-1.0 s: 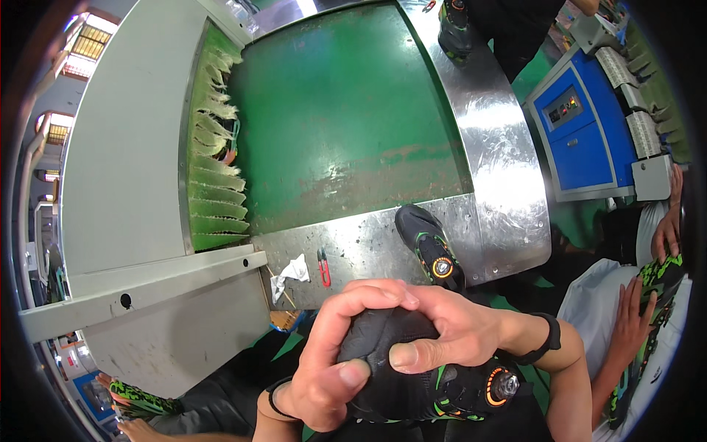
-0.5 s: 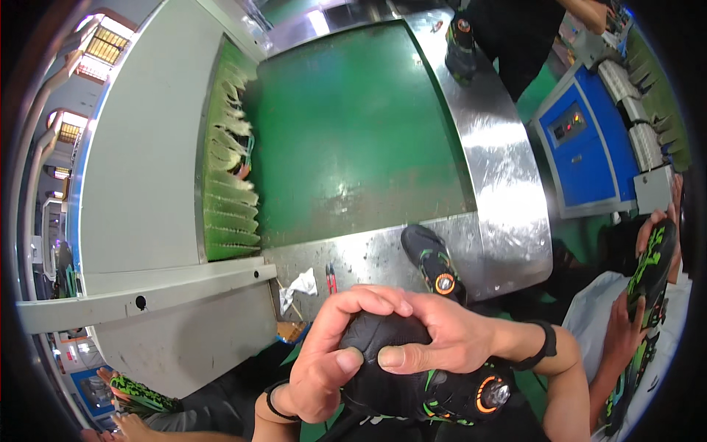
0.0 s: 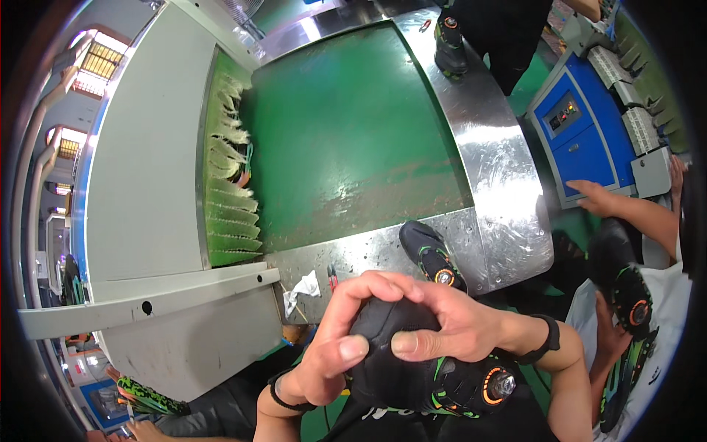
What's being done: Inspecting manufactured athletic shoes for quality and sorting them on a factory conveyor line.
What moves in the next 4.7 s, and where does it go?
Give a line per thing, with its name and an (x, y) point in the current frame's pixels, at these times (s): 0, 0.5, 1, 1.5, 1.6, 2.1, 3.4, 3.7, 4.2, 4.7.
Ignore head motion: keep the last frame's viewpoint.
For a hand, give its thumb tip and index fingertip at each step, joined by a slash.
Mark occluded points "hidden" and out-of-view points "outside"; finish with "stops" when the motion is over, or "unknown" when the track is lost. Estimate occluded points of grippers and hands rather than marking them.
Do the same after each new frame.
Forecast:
black athletic shoe with green and orange accents: (422, 362) (417, 372) (409, 371) (413, 375) (415, 373) (426, 385) (429, 375) (440, 332) (361, 301) (385, 302)
left hand: (356, 352)/(396, 293) (353, 371)/(399, 303) (362, 374)/(399, 318) (360, 365)/(393, 315) (359, 357)/(393, 311) (361, 363)/(401, 318) (388, 339)/(419, 288) (416, 347)/(412, 279) (343, 320)/(378, 299) (343, 295)/(383, 285)
right hand: (393, 348)/(370, 302) (391, 361)/(362, 317) (390, 370)/(364, 322) (381, 366)/(360, 319) (384, 360)/(362, 312) (396, 365)/(373, 320) (415, 348)/(382, 300) (459, 249)/(414, 244) (412, 357)/(433, 266) (397, 261)/(401, 264)

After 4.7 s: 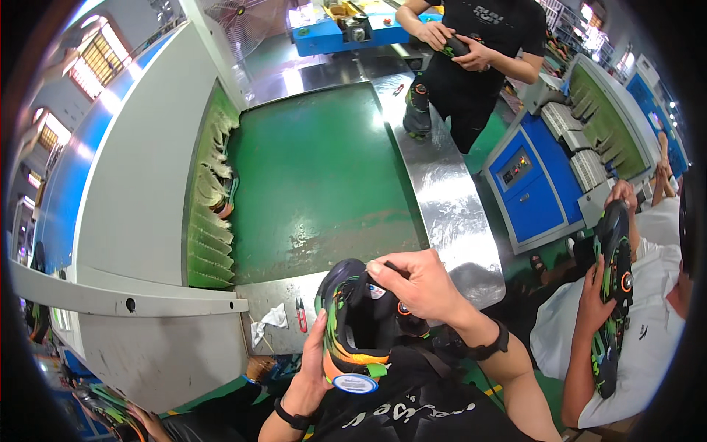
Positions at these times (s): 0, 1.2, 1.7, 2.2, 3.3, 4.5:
black athletic shoe with green and orange accents: (359, 315) (351, 296) (333, 284) (333, 284) (356, 320) (358, 290)
black athletic shoe with green and orange accents: hidden (402, 298) (375, 358) (365, 331) (434, 302) (391, 280)
left hand: (322, 310)/(356, 302) (334, 312)/(336, 296) (297, 387)/(327, 330) (303, 327)/(318, 302) (356, 360)/(350, 317) (364, 340)/(370, 331)
right hand: (375, 266)/(376, 272) (416, 324)/(421, 296) (430, 368)/(413, 367) (407, 349)/(398, 318) (451, 330)/(460, 313) (381, 320)/(392, 314)

